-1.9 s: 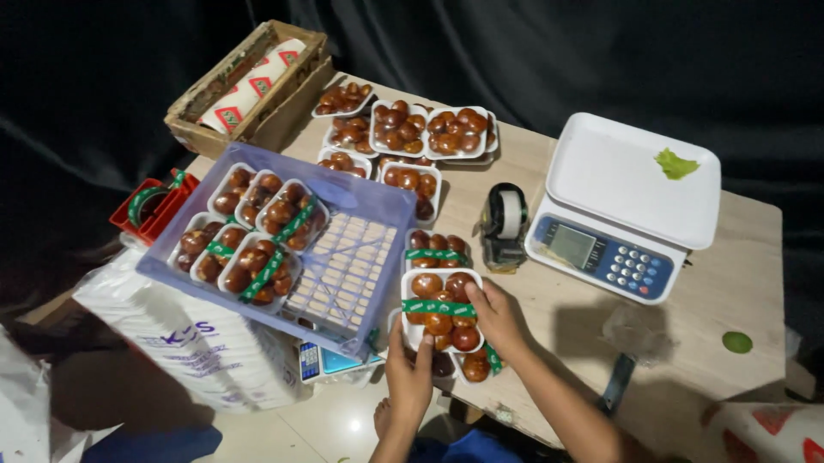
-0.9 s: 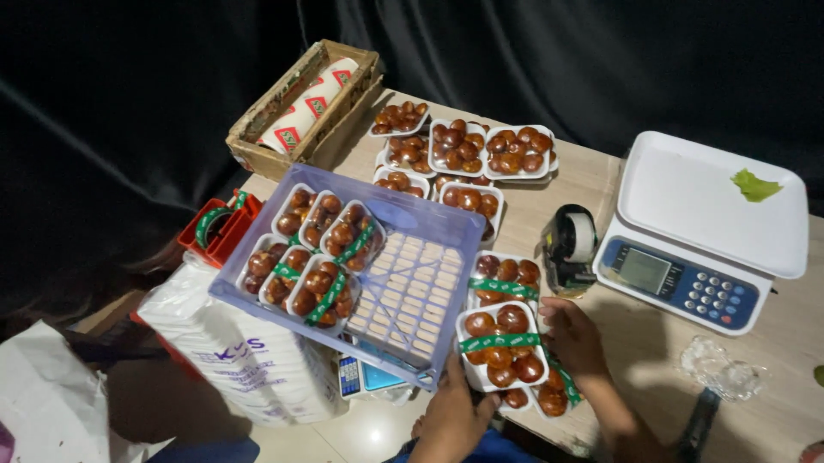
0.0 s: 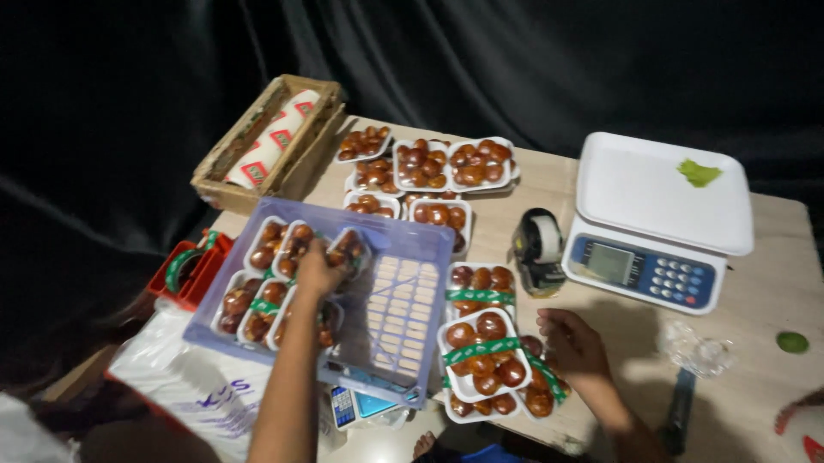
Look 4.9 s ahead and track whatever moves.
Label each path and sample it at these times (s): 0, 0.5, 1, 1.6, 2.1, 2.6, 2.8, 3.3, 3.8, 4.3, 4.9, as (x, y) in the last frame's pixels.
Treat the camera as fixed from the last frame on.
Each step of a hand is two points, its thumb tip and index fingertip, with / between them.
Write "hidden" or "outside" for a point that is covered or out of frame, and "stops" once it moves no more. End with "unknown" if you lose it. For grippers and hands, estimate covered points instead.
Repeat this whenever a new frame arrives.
wrapped fruit tray with green band: (299, 248) (528, 277) (622, 331) (617, 346) (615, 354) (615, 354) (615, 354) (615, 354) (615, 354) (620, 353) (635, 354)
blue utility knife: (680, 409) (680, 409) (750, 411) outside stops
left hand: (350, 263)/(329, 250) (530, 303)/(520, 259) (629, 350)/(644, 328) (642, 378)/(641, 359) (553, 282)/(541, 269) (543, 281)/(532, 270) (541, 275)/(537, 280) (542, 279)/(547, 285) (597, 278)/(593, 267) (608, 313)/(621, 315) (612, 319)/(606, 301)
right hand: (547, 323)/(541, 317) (636, 403)/(634, 410) (707, 413)/(699, 409) (620, 257)/(604, 257) (542, 256)/(544, 262) (577, 311)/(568, 316) (570, 316)/(563, 318) (562, 316)/(556, 315) (640, 310)/(630, 293) (632, 364)/(645, 368) (637, 376)/(659, 390)

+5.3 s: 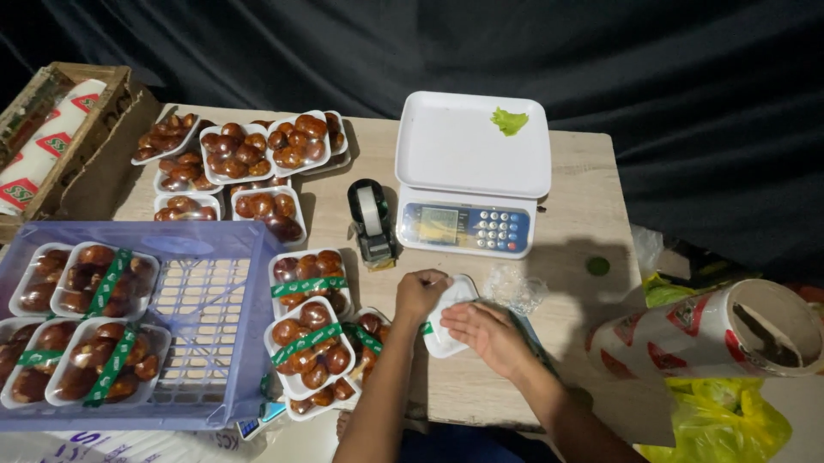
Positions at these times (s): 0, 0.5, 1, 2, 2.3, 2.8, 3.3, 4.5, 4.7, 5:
wrapped fruit tray with green band: (451, 316) (443, 312) (443, 312) (443, 312) (443, 312) (443, 312) (454, 303) (448, 307) (449, 305) (464, 306)
left hand: (449, 280)/(448, 277) (380, 266)/(361, 255) (383, 254)/(375, 245) (385, 247)/(389, 255) (375, 244)/(378, 249) (399, 241)/(403, 238) (429, 279)/(436, 277) (433, 276)/(433, 274) (447, 283)/(437, 272) (469, 307)/(466, 279)
right hand: (472, 306)/(455, 307) (439, 263)/(434, 264) (372, 231)/(379, 232) (399, 291)/(397, 296) (396, 284)/(395, 288) (438, 277)/(432, 266) (448, 327)/(463, 326) (446, 329)/(434, 331) (452, 343)/(442, 345) (502, 313)/(470, 334)

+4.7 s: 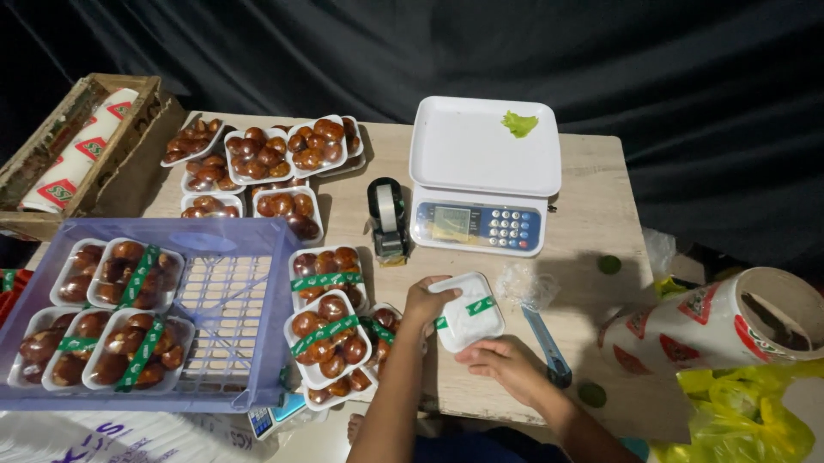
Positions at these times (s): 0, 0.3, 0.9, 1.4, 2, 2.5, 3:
wrapped fruit tray with green band: (465, 311) (482, 312) (446, 294) (444, 298) (449, 301) (436, 296) (441, 290)
wrapped fruit tray with green band: (139, 351) (139, 351) (139, 351) (139, 351) (164, 341) (153, 308) (267, 296)
left hand: (462, 291)/(451, 280) (485, 314)/(481, 286) (484, 390)/(495, 385) (310, 361)/(313, 375) (173, 332)/(138, 322) (164, 316)/(123, 313) (253, 301)/(238, 284)
right hand: (468, 350)/(457, 352) (517, 320)/(485, 342) (485, 272)/(463, 278) (478, 288)/(479, 283) (491, 286)/(495, 283) (471, 281)/(471, 280) (463, 280)/(466, 272)

